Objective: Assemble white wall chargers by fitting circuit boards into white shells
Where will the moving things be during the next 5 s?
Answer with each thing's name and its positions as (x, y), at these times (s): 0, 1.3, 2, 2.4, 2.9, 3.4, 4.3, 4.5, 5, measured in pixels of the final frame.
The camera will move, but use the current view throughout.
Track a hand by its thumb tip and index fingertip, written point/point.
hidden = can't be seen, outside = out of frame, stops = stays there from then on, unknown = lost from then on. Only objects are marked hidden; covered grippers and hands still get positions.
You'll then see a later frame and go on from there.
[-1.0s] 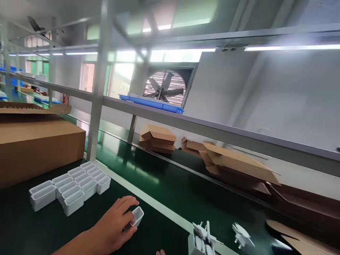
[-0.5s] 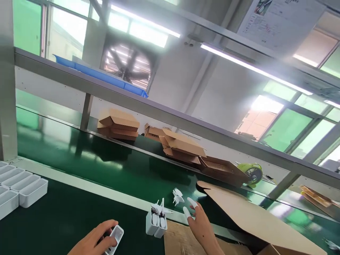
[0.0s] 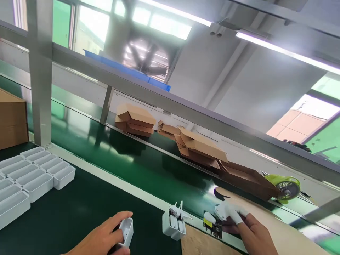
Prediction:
white charger shell: hidden (115, 216) (120, 226) (123, 232) (125, 242) (125, 245) (125, 246) (123, 249) (114, 249)
circuit board with plug cap: (214, 224) (113, 254) (124, 254) (144, 244) (140, 247) (137, 250) (140, 252) outside outside
right hand: (224, 209)/(220, 214) outside/(120, 232) outside/(132, 236) outside/(153, 236) unknown

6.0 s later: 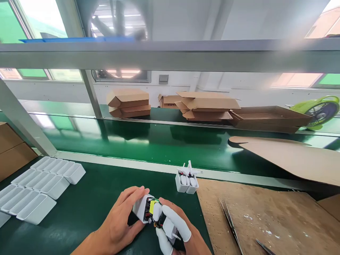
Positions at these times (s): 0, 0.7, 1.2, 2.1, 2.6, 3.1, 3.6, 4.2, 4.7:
white charger shell: (143, 208) (143, 207) (143, 207) (148, 215) (147, 213) (150, 217) (150, 213) (149, 212) (149, 218)
circuit board with plug cap: (154, 211) (154, 208) (154, 209) (146, 213) (147, 208) (149, 212) (149, 211) (153, 192) (147, 201)
left hand: (141, 212)/(144, 189) (141, 212)/(145, 189) (144, 212)/(146, 188) (144, 221)/(145, 187) (140, 224)/(136, 180) (144, 236)/(143, 190) (141, 214)/(138, 208) (149, 237)/(136, 189) (150, 232)/(139, 196)
right hand: (169, 229)/(160, 204) (168, 224)/(160, 200) (168, 224)/(160, 199) (161, 223)/(147, 206) (159, 221)/(144, 212) (164, 229)/(148, 220) (158, 225)/(147, 216) (152, 211)/(146, 206) (153, 209)/(144, 214)

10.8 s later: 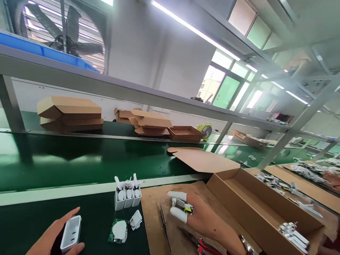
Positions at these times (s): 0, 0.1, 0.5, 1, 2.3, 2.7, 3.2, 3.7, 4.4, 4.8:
white charger shell: hidden hidden (82, 229) (80, 229) (80, 237) (80, 238) (84, 235) (85, 235) (84, 234) (91, 240)
circuit board with plug cap: (120, 231) (120, 231) (106, 236) (103, 231) hidden (92, 230) (96, 227) (97, 227) (96, 226) (88, 237)
circuit board with plug cap: (180, 203) (176, 191) stops
right hand: (172, 209)/(166, 195) (153, 238)/(143, 218) (115, 236)/(108, 228) (117, 245)/(108, 218) unknown

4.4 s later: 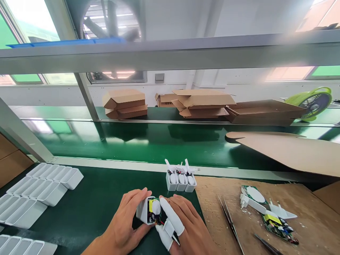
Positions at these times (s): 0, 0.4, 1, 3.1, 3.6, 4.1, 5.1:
white charger shell: (172, 181) (172, 181) (172, 181) (172, 181) (172, 181) (172, 181) (161, 149)
circuit board with plug cap: (172, 177) (172, 177) (172, 177) (172, 177) (172, 177) (172, 177) (160, 144)
white charger shell: (146, 210) (153, 219) (151, 216) (154, 215) (148, 181) (164, 179) (155, 148)
circuit board with plug cap: (156, 210) (151, 217) (152, 211) (151, 211) (148, 177) (164, 175) (155, 143)
pair of white chargers with loose plug caps: (186, 182) (186, 182) (186, 182) (186, 182) (186, 182) (186, 182) (169, 149)
left hand: (148, 217)/(148, 192) (148, 229)/(152, 194) (149, 237)/(141, 184) (156, 228)/(143, 192) (147, 195)/(142, 169) (162, 193)/(159, 170) (165, 152)/(154, 142)
right hand: (173, 223)/(158, 201) (168, 224)/(153, 208) (163, 223)/(150, 221) (155, 206)/(147, 209) unknown

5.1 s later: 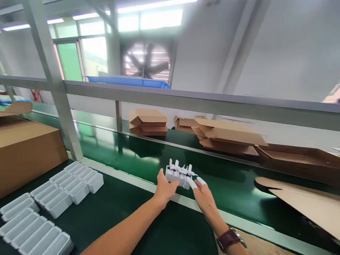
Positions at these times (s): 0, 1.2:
white charger shell: (176, 178) (156, 168)
circuit board with plug cap: (176, 172) (157, 163)
white charger shell: (169, 175) (150, 166)
circuit board with plug cap: (170, 169) (151, 161)
pair of white chargers with loose plug caps: (185, 181) (164, 170)
left hand: (181, 182)/(170, 169) (57, 228)/(46, 197)
right hand: (189, 177)/(190, 176) (145, 225)/(140, 210)

